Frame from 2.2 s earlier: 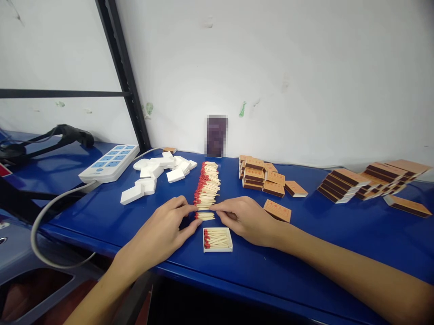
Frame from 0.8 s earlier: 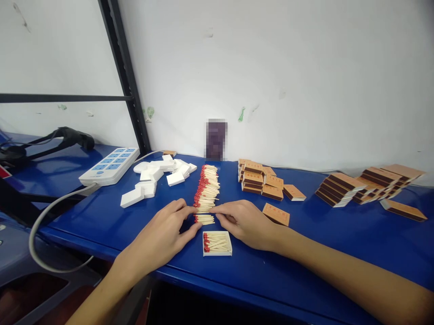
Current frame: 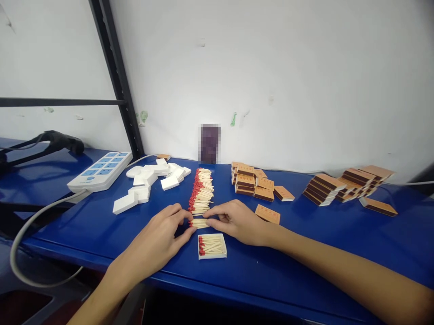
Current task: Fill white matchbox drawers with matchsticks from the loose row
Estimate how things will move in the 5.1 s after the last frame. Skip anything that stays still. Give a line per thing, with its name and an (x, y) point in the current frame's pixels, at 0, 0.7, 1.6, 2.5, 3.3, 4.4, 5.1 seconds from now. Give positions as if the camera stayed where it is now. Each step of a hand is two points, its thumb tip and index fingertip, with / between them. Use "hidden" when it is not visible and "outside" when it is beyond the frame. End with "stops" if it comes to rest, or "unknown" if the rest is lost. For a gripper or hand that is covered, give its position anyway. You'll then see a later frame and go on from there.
small bunch of red-tipped matchsticks: (199, 223) (198, 226) (201, 224) (205, 220) (212, 247) stops
left hand: (195, 224)/(195, 223) (196, 225)/(199, 228) (200, 222)/(197, 233) (202, 225)/(199, 231) (207, 258)/(210, 240) (206, 260)/(207, 243) (206, 266)/(206, 243)
right hand: (208, 221)/(202, 221) (203, 228)/(200, 226) (207, 224)/(208, 227) (212, 227)/(219, 230) (221, 253)/(229, 258) (219, 241)/(231, 247) (220, 237)/(229, 246)

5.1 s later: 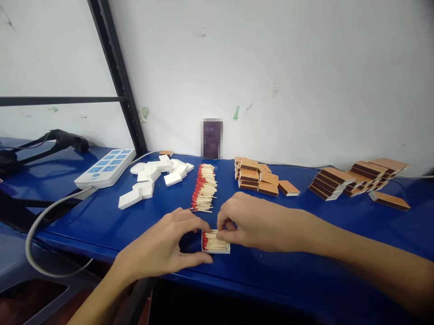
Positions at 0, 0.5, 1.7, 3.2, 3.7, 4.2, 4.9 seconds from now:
small bunch of red-tipped matchsticks: hidden (202, 209) (203, 212) (204, 215) stops
left hand: (210, 259)/(209, 237) (192, 213)/(198, 211) (194, 215)/(200, 216) (196, 218)/(196, 214) (196, 217)/(198, 218) (196, 217)/(199, 212) (197, 217)/(201, 206)
right hand: (224, 231)/(232, 240) (212, 210)/(211, 216) (212, 212)/(209, 213) (210, 213)/(206, 216) (211, 210)/(206, 210) (212, 209)/(207, 209) (212, 208)/(210, 210)

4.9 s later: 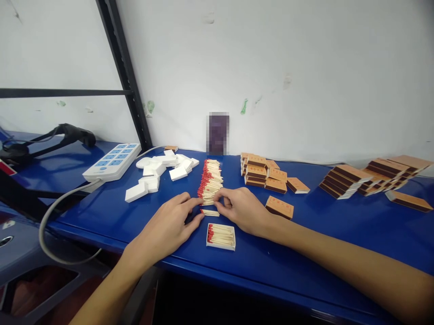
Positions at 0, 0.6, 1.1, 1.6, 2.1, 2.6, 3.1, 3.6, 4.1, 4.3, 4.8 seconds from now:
left hand: (203, 212)/(206, 201) (203, 211)/(204, 201) (201, 212)/(208, 196) (204, 213)/(210, 207) (204, 213)/(210, 208) (204, 213)/(208, 212) (204, 213)/(208, 212) (205, 213)/(207, 216) (204, 214)/(204, 219) stops
right hand: (218, 203)/(216, 206) (221, 208)/(221, 209) (218, 209)/(219, 212) (221, 210)/(221, 215) (226, 211)/(225, 216) (223, 213)/(221, 217) (218, 215)/(216, 219) (219, 214)/(216, 218) (220, 214)/(217, 220) (220, 214)/(220, 219) (223, 215)/(224, 217)

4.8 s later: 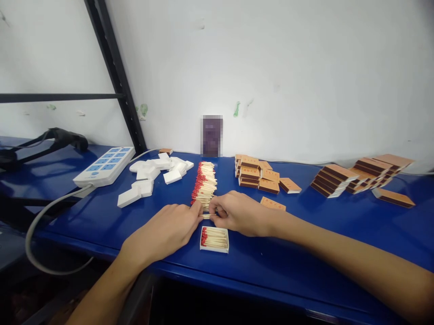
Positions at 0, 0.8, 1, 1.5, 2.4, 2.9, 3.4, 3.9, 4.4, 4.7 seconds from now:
white matchbox drawer with matches: (214, 239) (214, 239) (215, 242) (215, 238) (217, 230) (218, 234) (223, 241) (231, 242) hidden hidden
orange matchbox sleeve: (273, 205) (273, 205) (273, 205) (271, 202) (246, 232) (247, 237) (244, 241) (241, 241) (243, 236) (292, 169)
small bunch of red-tipped matchsticks: (206, 216) (214, 239) (214, 239) hidden hidden hidden hidden hidden hidden hidden
left hand: (202, 217)/(197, 221) (207, 240)/(201, 250) (207, 241)/(200, 247) (210, 251)/(208, 239) (212, 238)/(213, 228) (211, 246)/(212, 234) (219, 260)/(207, 235) (224, 275)/(218, 254) (219, 261)/(224, 244) (214, 243)/(214, 235)
right hand: (217, 217)/(218, 220) (229, 247)/(228, 251) (230, 247)/(228, 252) (256, 197)/(259, 197) (249, 250)/(242, 229) (249, 256)/(239, 234) (246, 264)/(236, 238) (243, 265)/(232, 238) (243, 254)/(233, 232) (287, 176)/(285, 167)

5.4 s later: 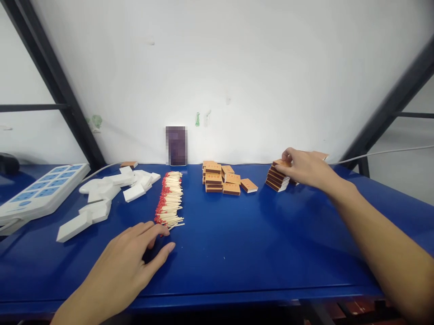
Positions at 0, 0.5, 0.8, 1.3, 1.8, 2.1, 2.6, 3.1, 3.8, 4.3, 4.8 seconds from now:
orange matchbox sleeve: (249, 186) (249, 186) (246, 186) (245, 195) (249, 196) stops
empty white matchbox drawer: (74, 227) (74, 227) (74, 227) (76, 225) (129, 252) (167, 259) (164, 263) stops
left hand: (173, 242)/(167, 237) (171, 243)/(169, 235) (170, 241)/(167, 235) (79, 233)/(81, 215) (127, 260)/(138, 228) (172, 275)/(173, 250) (173, 273)/(181, 245) (140, 240)/(155, 230) (153, 240)/(168, 226) stops
right hand: (277, 165)/(282, 161) (260, 166)/(262, 167) (240, 196)/(235, 187) (230, 201)/(224, 197) (180, 237)/(179, 231) (182, 234)/(183, 232) (185, 232)/(181, 235) (176, 236)/(177, 237) (184, 230)/(180, 233) (183, 231)/(182, 234) (182, 234)/(181, 237)

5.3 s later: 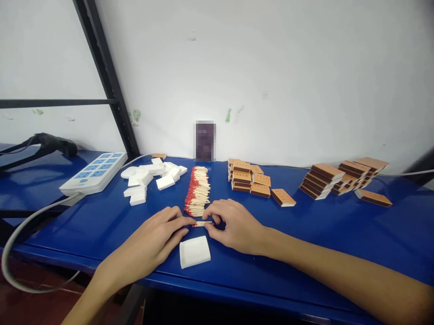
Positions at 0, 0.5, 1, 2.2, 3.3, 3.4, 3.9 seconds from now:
left hand: (186, 228)/(200, 221) (185, 231)/(195, 216) (185, 229)/(196, 213) stops
right hand: (210, 225)/(206, 223) (211, 215)/(208, 222) (210, 217)/(208, 224) (214, 217)/(204, 219) stops

